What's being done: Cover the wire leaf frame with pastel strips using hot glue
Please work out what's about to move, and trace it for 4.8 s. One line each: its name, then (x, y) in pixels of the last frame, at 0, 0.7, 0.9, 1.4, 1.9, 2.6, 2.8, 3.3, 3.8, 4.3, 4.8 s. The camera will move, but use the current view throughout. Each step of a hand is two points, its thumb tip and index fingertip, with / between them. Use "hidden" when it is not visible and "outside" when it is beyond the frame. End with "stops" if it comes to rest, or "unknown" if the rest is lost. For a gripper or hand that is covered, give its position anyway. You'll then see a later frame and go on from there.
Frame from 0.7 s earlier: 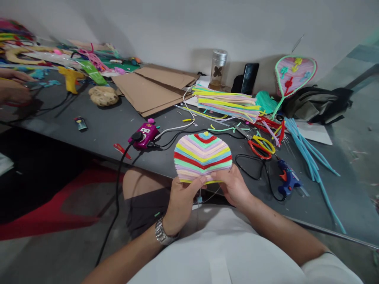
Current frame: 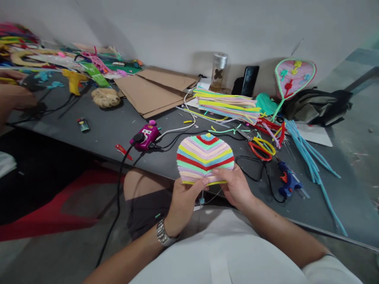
wire leaf frame with pastel stripes: (205, 159) (205, 160) (204, 159) (196, 157) (193, 157) (193, 158) (192, 158) (192, 159) (194, 158) (198, 155) (198, 154)
right hand: (211, 172)/(212, 163) (212, 171)/(212, 163) (214, 170)/(212, 162) (212, 175)/(216, 175) (218, 169)/(221, 173) (218, 168)/(222, 171) (218, 168)/(222, 169) (220, 167)/(222, 170) (221, 165)/(222, 169) (223, 164)/(224, 168) (216, 171)/(218, 172)

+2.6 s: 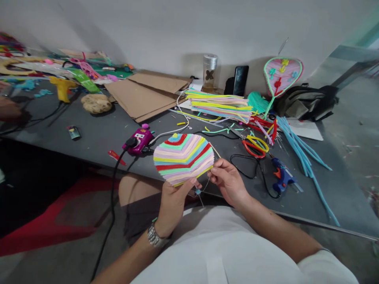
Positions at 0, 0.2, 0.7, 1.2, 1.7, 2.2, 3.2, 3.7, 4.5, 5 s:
wire leaf frame with pastel stripes: (184, 159) (183, 160) (183, 161) (186, 160) (190, 156) (190, 155) (186, 155) (180, 157) (176, 156) (173, 157)
short yellow pipe cleaner: hidden hidden hidden hidden hidden hidden hidden hidden (276, 104) (200, 173)
left hand: (195, 178)/(197, 185) (196, 178)/(198, 184) (198, 179)/(200, 185) (194, 176)/(198, 179) (192, 177)/(196, 177) (193, 178)/(198, 176) (196, 176)/(194, 173) (190, 175)/(186, 172) (186, 172)/(185, 172) (186, 174)/(184, 177)
right hand: (210, 168)/(215, 170) (211, 168)/(215, 169) (212, 167)/(215, 169) (213, 164)/(215, 169) (215, 164)/(218, 168) (209, 171)/(212, 172) (203, 176)/(203, 175) (250, 143)/(248, 143) (269, 103)/(271, 108) (198, 170)/(206, 173)

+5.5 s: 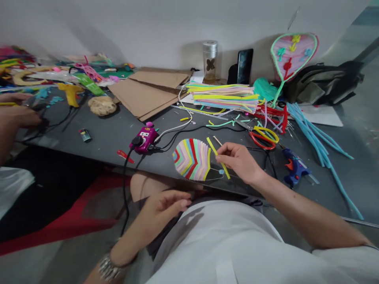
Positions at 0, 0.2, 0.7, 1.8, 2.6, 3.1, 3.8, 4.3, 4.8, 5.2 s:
wire leaf frame with pastel stripes: (192, 159) (192, 159) (197, 163) (197, 166) (195, 168) (196, 170) (198, 172) stops
short yellow pipe cleaner: (219, 158) (217, 155) (216, 144) (212, 159) (207, 158) (212, 168) (213, 164) (215, 165) (203, 155) (203, 156)
left hand: (191, 201)/(191, 195) (187, 158)/(186, 146) (203, 145)/(204, 144) (203, 145)/(200, 152) (200, 148)/(198, 153) (199, 150)/(196, 155) (201, 155)/(199, 156) (203, 156)/(200, 158) (201, 155)/(199, 158) (200, 154)/(198, 157)
right hand: (215, 158)/(219, 157) (214, 156)/(217, 156) (222, 147)/(220, 148) (217, 160)/(209, 161) (209, 158)/(205, 158) (204, 153)/(206, 151) (204, 153)/(206, 149) (206, 154)/(207, 152) (206, 153)/(201, 158) (204, 153)/(195, 154)

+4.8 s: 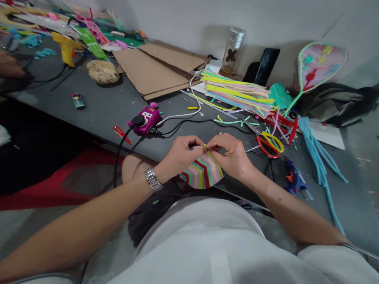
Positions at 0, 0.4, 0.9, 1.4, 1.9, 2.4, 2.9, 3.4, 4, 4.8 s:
wire leaf frame with pastel stripes: (202, 169) (201, 168) (199, 167) (199, 166) (199, 166) (199, 166) (196, 167) (195, 168) (193, 168) (192, 170)
short yellow pipe cleaner: (209, 151) (209, 151) (208, 151) (207, 148) (218, 162) (218, 162) (217, 165) (214, 165) (206, 156) (199, 155)
left hand: (208, 150)/(203, 153) (207, 149)/(204, 151) (208, 149)/(204, 151) (207, 149)/(203, 151) (207, 149)/(203, 151) (207, 150)/(203, 152) (208, 149)/(201, 152) (207, 149)/(199, 152) (199, 145)/(195, 149) (190, 150)/(184, 151)
right hand: (213, 149)/(207, 153) (210, 148)/(201, 148) (209, 148)/(203, 147) (209, 146)/(206, 150) (209, 148)/(205, 148) (211, 150)/(207, 151) (210, 150)/(207, 152) (207, 149)/(206, 151) (215, 164)/(211, 165) (213, 160)/(208, 161)

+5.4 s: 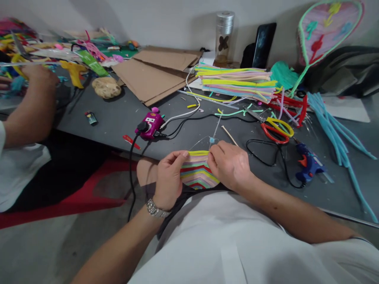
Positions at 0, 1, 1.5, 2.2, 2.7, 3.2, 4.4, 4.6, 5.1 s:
wire leaf frame with pastel stripes: (199, 170) (198, 164) (196, 170) (201, 175) (209, 182) stops
short yellow pipe cleaner: (201, 152) (203, 148) (199, 148) (202, 153) (205, 160) stops
left hand: (191, 152)/(187, 156) (187, 157)/(188, 161) (184, 154)/(181, 156) (189, 159)/(188, 160) (194, 167)/(190, 170) (204, 158)/(209, 157) (205, 164)/(203, 160) stops
right hand: (212, 151)/(213, 158) (218, 146)/(216, 154) (216, 152)/(207, 148) (218, 157)/(212, 160) (218, 160)/(215, 163) (218, 160)/(215, 164) (215, 159)/(210, 164) (213, 160)/(211, 166) (215, 160)/(213, 162)

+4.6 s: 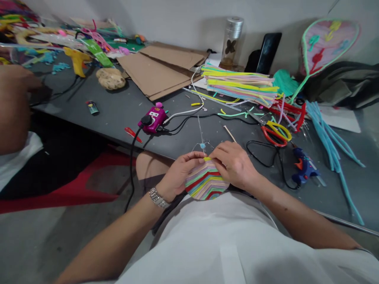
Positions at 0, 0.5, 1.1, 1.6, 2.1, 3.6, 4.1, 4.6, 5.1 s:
wire leaf frame with pastel stripes: (207, 178) (208, 178) (208, 178) (209, 175) (210, 186) (212, 192) (214, 190) stops
short yellow pipe cleaner: (207, 159) (208, 159) (206, 158) (204, 159) (199, 168) (198, 177) (201, 173) stops
left hand: (207, 161)/(204, 158) (207, 161)/(205, 158) (206, 160)/(203, 158) (206, 161)/(202, 159) (200, 157)/(199, 166) (202, 172)/(199, 175) (203, 173)/(199, 175) stops
right hand: (215, 157)/(212, 163) (217, 157)/(215, 159) (213, 157)/(213, 160) (210, 157)/(210, 161) (208, 160)/(211, 164) (207, 168)/(209, 170) (215, 159)/(213, 157) stops

